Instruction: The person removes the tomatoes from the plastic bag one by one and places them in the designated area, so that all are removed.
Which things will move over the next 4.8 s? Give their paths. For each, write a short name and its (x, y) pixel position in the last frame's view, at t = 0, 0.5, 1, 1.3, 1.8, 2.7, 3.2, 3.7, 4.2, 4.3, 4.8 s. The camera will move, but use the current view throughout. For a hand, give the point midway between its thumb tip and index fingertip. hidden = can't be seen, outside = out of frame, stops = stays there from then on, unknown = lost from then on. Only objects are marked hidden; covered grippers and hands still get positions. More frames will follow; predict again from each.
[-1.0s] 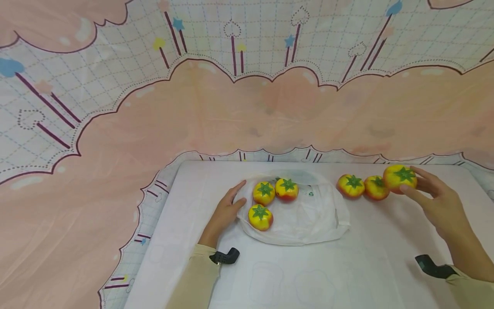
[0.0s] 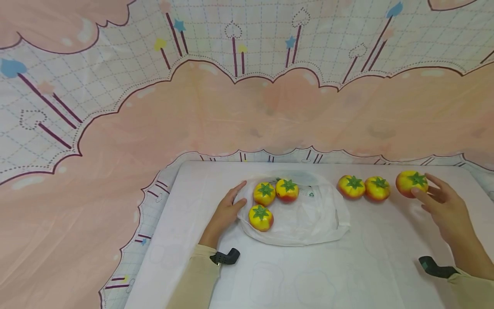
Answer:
yellow-red tomato: (411, 184) (409, 186) (407, 188) (407, 189) (405, 190) stops
right hand: (415, 178) (412, 182) (411, 183) (410, 184) (408, 185) (406, 186) (408, 185) (406, 181) (376, 174) (368, 174) (334, 180)

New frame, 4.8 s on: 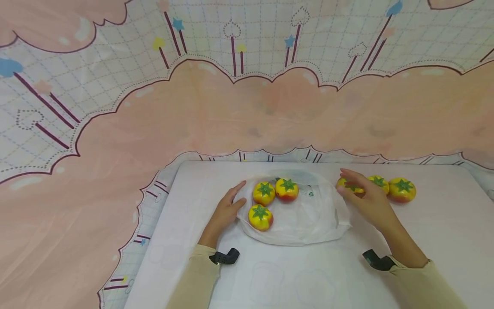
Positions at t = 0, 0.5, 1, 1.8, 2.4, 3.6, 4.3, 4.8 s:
yellow-red tomato: (286, 190) (286, 190) (286, 190) (286, 191) (286, 189) (292, 188) (307, 186) (315, 186)
right hand: (334, 179) (314, 183) (298, 185) (284, 188) (282, 189) (288, 187) (304, 185) (313, 184)

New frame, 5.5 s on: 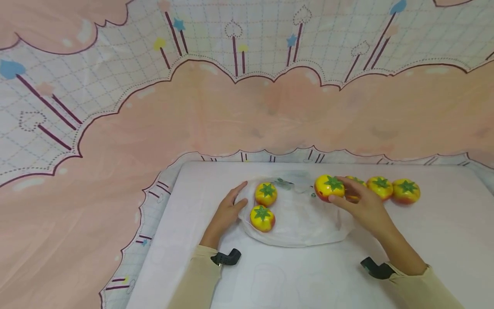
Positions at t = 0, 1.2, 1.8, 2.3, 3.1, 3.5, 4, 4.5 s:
yellow-red tomato: (330, 189) (355, 193) (358, 197) (360, 196) (367, 205) (368, 206) (366, 206) (364, 207)
right hand: (327, 186) (355, 193) (357, 196) (359, 196) (365, 202) (367, 204) (363, 206) (361, 206)

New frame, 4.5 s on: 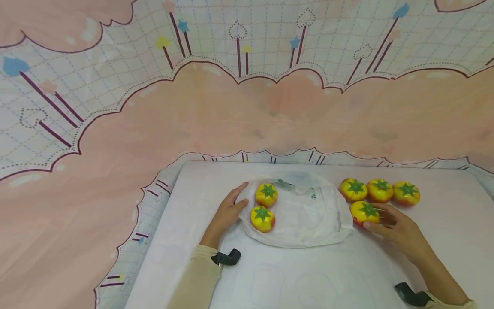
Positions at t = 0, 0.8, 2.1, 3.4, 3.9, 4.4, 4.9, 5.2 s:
yellow-red tomato: (262, 219) (262, 219) (262, 219) (262, 220) (263, 219) (265, 219) (272, 216) (277, 215)
right hand: (362, 214) (361, 201) (272, 212) (255, 218) (255, 218) (257, 218) (266, 214) (269, 214)

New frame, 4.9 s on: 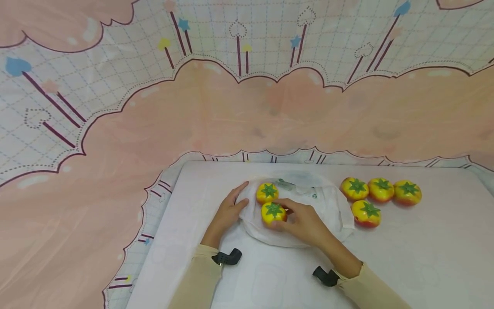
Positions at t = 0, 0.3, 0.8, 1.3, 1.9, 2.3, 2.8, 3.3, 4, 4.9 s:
yellow-red tomato: (273, 215) (278, 213) (286, 210) (294, 210) (307, 206) (316, 204) (333, 200) (350, 197) (377, 198) (398, 207)
right hand: (267, 213) (271, 212) (279, 209) (287, 208) (300, 204) (309, 203) (328, 199) (346, 196) (374, 195) (396, 203)

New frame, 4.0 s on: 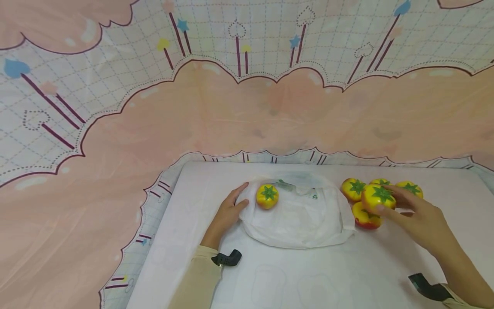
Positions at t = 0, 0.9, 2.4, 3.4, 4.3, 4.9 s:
yellow-red tomato: (378, 199) (399, 208) (395, 216) (397, 218) stops
right hand: (375, 196) (397, 204) (393, 210) (393, 211) (390, 199) (356, 192)

